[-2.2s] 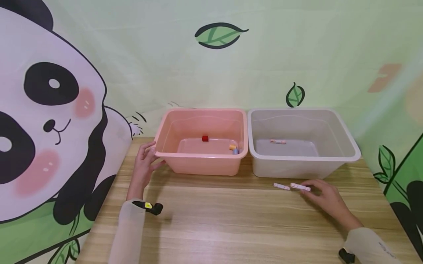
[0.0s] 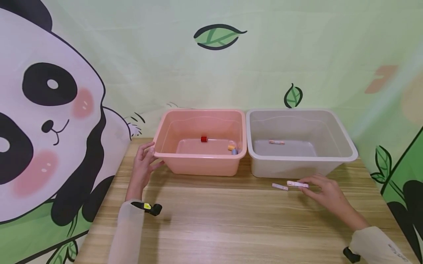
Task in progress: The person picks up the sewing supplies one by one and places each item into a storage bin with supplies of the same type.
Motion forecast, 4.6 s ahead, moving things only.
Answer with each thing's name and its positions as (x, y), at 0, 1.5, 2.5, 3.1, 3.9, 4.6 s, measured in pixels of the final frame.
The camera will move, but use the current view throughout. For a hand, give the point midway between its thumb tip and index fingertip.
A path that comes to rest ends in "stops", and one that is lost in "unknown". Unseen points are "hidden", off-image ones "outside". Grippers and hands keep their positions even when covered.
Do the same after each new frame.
white wrapped sewing chalk stick: (298, 184) (301, 171) (304, 157) (306, 151) (309, 142) (311, 135)
right hand: (291, 182) (293, 171) (297, 158) (298, 151) (301, 143) (303, 138)

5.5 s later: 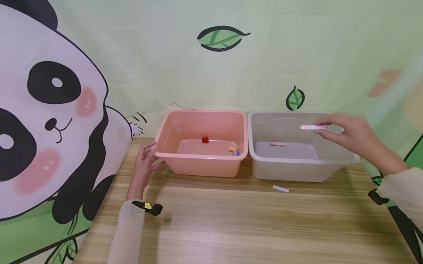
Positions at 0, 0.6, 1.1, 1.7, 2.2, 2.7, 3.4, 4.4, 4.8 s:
white wrapped sewing chalk stick: (313, 127) (306, 119) (304, 115) (302, 112) (302, 108) (300, 112) (302, 110) (303, 111) (299, 147)
right hand: (306, 131) (298, 122) (296, 120) (293, 115) (294, 113) (291, 116) (292, 114) (294, 114) (297, 115)

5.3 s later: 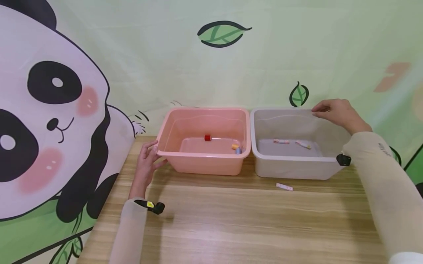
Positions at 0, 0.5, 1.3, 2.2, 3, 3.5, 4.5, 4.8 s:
right hand: (302, 114) (304, 117) (301, 125) (298, 137) (300, 147) (295, 161) (286, 177) (285, 179)

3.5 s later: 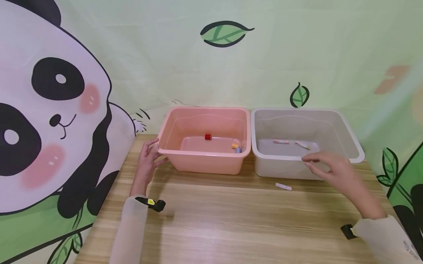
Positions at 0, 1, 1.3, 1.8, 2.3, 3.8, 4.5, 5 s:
right hand: (295, 161) (285, 177) (284, 179) (281, 181) (278, 182) stops

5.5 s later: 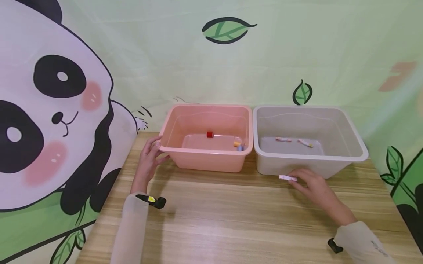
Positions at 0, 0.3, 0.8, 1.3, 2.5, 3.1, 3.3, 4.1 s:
white wrapped sewing chalk stick: (288, 177) (288, 177) (291, 175) (293, 170) (302, 156) (308, 146) (310, 143) (312, 137)
right hand: (281, 176) (279, 175) (282, 172) (286, 169) (294, 156) (299, 147) (301, 144) (303, 139)

